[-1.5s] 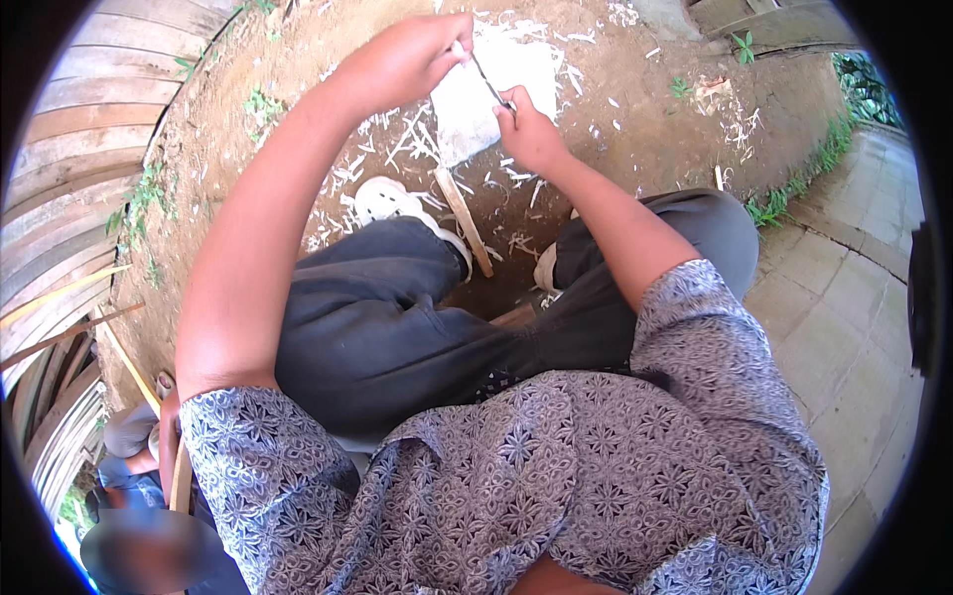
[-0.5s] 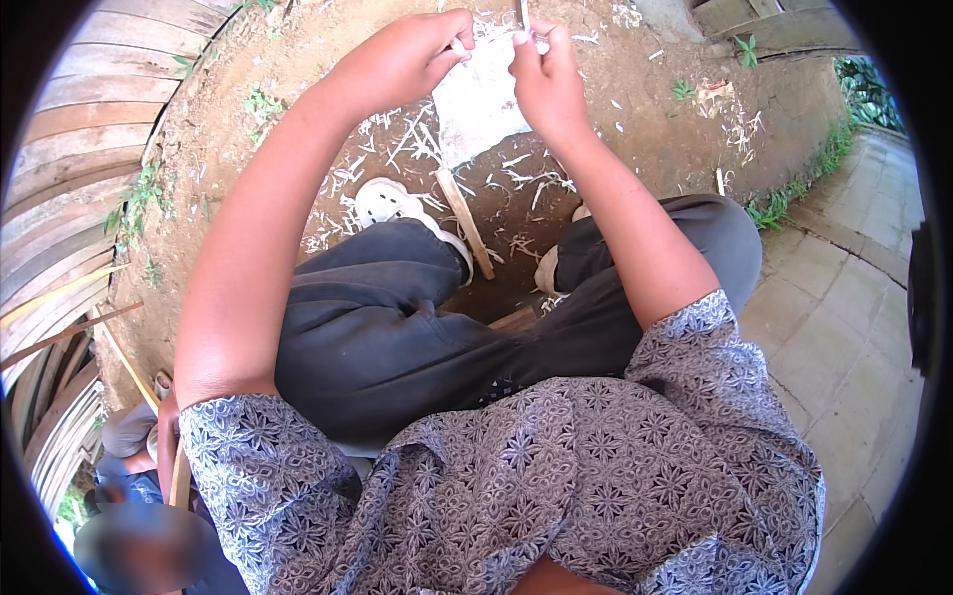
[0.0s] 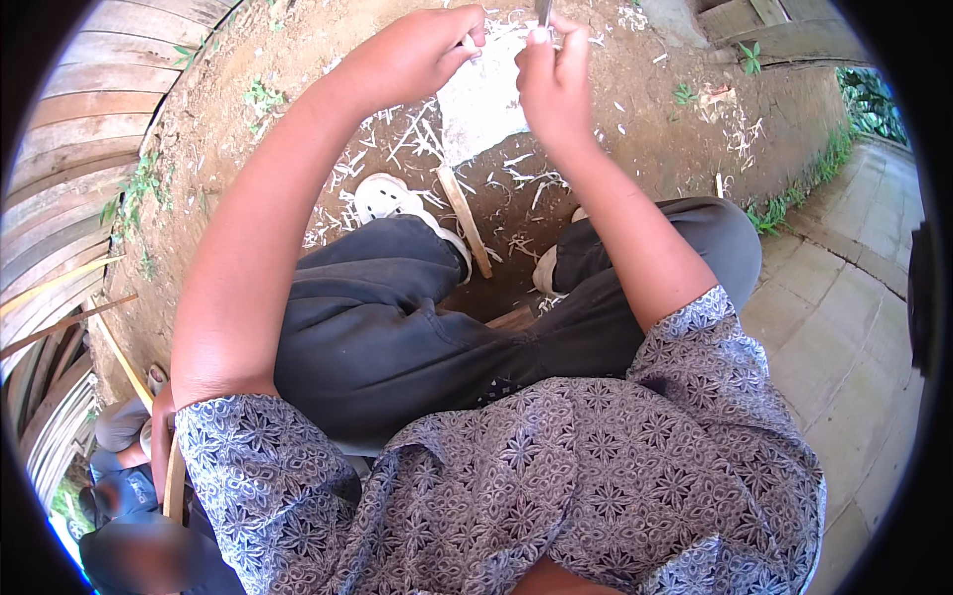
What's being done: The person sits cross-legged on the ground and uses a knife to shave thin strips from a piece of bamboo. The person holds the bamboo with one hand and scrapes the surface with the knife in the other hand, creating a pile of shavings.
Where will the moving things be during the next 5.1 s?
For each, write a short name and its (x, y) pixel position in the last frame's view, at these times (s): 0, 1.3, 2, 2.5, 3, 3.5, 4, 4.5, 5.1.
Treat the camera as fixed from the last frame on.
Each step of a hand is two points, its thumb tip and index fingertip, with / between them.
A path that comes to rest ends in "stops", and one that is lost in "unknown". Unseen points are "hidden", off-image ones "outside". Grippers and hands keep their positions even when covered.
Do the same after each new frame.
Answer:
small knife: (543, 13) (510, 99) (499, 92) (495, 60) (522, 38) (512, 99) (506, 104) (495, 75) (518, 43)
thin bamboo strip: (476, 52) (486, 55) (478, 56) (469, 52) (464, 43) (481, 41) (471, 47) (451, 43) (459, 39)
left hand: (473, 49)/(466, 41) (484, 44)/(478, 38) (473, 45)/(470, 37) (469, 48)/(460, 41) (459, 41)/(449, 33) (477, 38)/(465, 31) (469, 43)/(457, 34) (445, 42)/(435, 38) (455, 37)/(445, 33)
right hand: (512, 45)/(523, 40) (508, 109)/(521, 97) (505, 106)/(512, 99) (500, 73)/(507, 65) (515, 63)/(520, 58) (511, 108)/(520, 101) (506, 108)/(516, 98) (498, 79)/(507, 79) (509, 66)/(523, 55)

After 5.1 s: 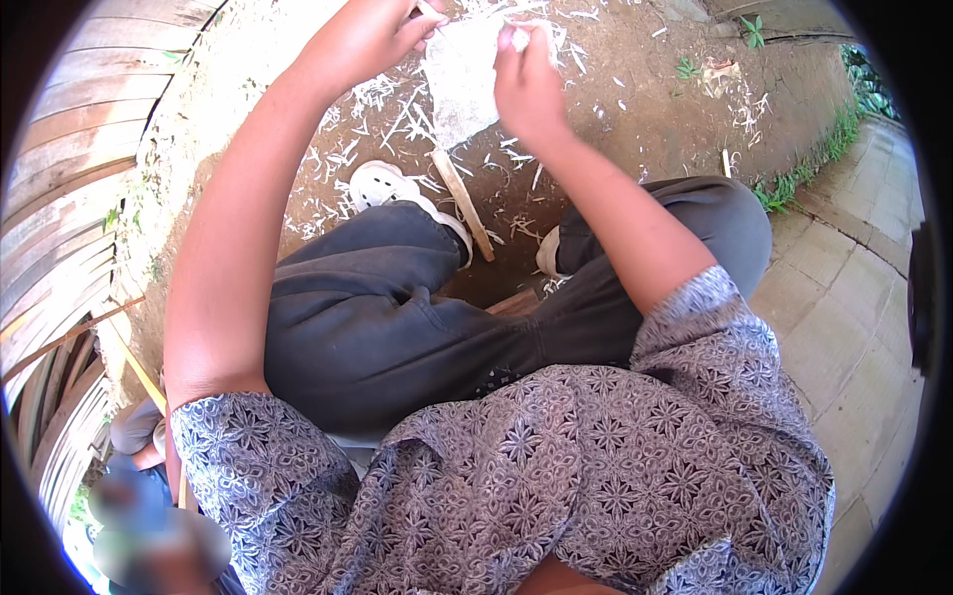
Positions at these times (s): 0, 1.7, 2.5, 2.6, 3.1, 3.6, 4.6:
small knife: (505, 21) (491, 72) (471, 26) (508, 4) (489, 67) (493, 72) outside
thin bamboo strip: (439, 19) (458, 38) (449, 41) (451, 42) (442, 32) (467, 46) (450, 51)
left hand: (435, 18)/(424, 15) (458, 15)/(439, 5) (445, 26)/(425, 15) (446, 26)/(429, 12) (414, 6)/(391, 9) (458, 21)/(432, 14) (443, 30)/(419, 22)
right hand: (496, 45)/(511, 33) (491, 89)/(502, 67) (481, 48)/(487, 33) (492, 30)/(496, 18) (490, 80)/(493, 66) (505, 76)/(510, 73) (505, 35)/(507, 20)

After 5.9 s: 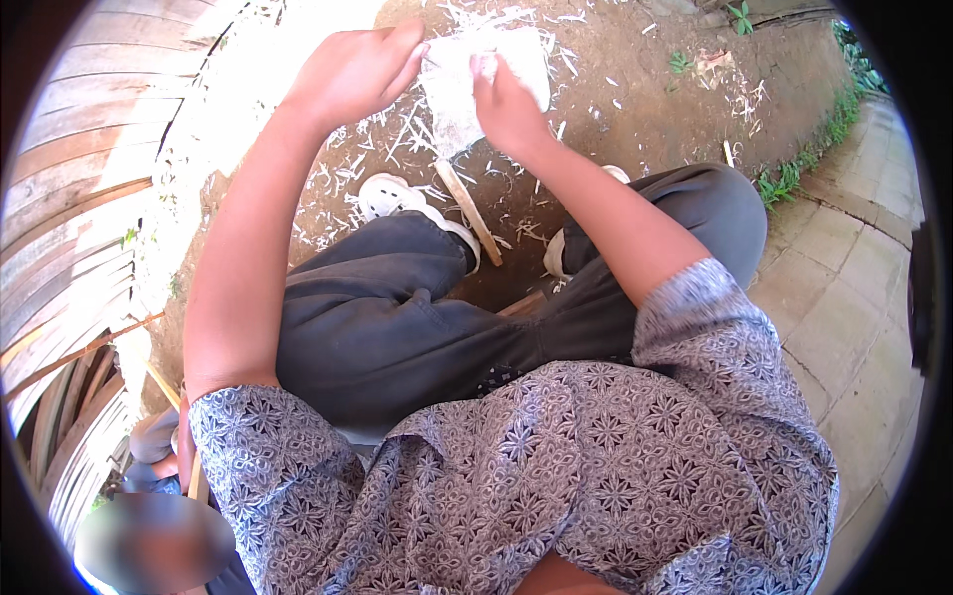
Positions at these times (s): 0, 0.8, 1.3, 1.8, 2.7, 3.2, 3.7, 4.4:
small knife: (475, 54) (481, 63) (479, 86) (463, 71) (468, 85) (477, 87) (485, 95) hidden
left hand: (411, 53)/(398, 47) (410, 44)/(394, 42) (416, 37)/(395, 38) (420, 40)/(401, 34) (417, 43)/(397, 47) (422, 31)/(396, 37) (431, 39)/(411, 42) (399, 27)/(384, 32)
right hand: (478, 66)/(480, 56) (476, 78)/(483, 63) (478, 84)/(483, 77) (478, 77)/(487, 71) (479, 99)/(482, 99) (490, 97)/(500, 90) (497, 113)/(509, 106) (479, 25)/(494, 17)

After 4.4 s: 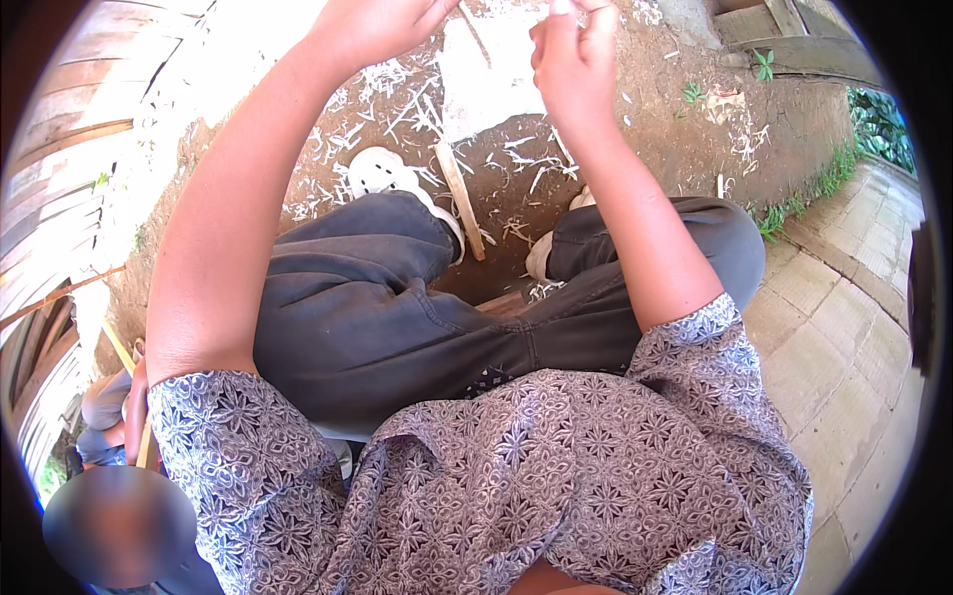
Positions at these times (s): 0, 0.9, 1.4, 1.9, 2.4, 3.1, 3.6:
small knife: hidden hidden hidden (524, 68) (525, 25) (535, 12) (519, 76)
right hand: (540, 14)/(552, 10) (548, 17)/(534, 33) (535, 35)/(519, 45) (524, 86)/(522, 99) (526, 49)/(531, 35) (531, 35)/(533, 17) (525, 88)/(523, 89)

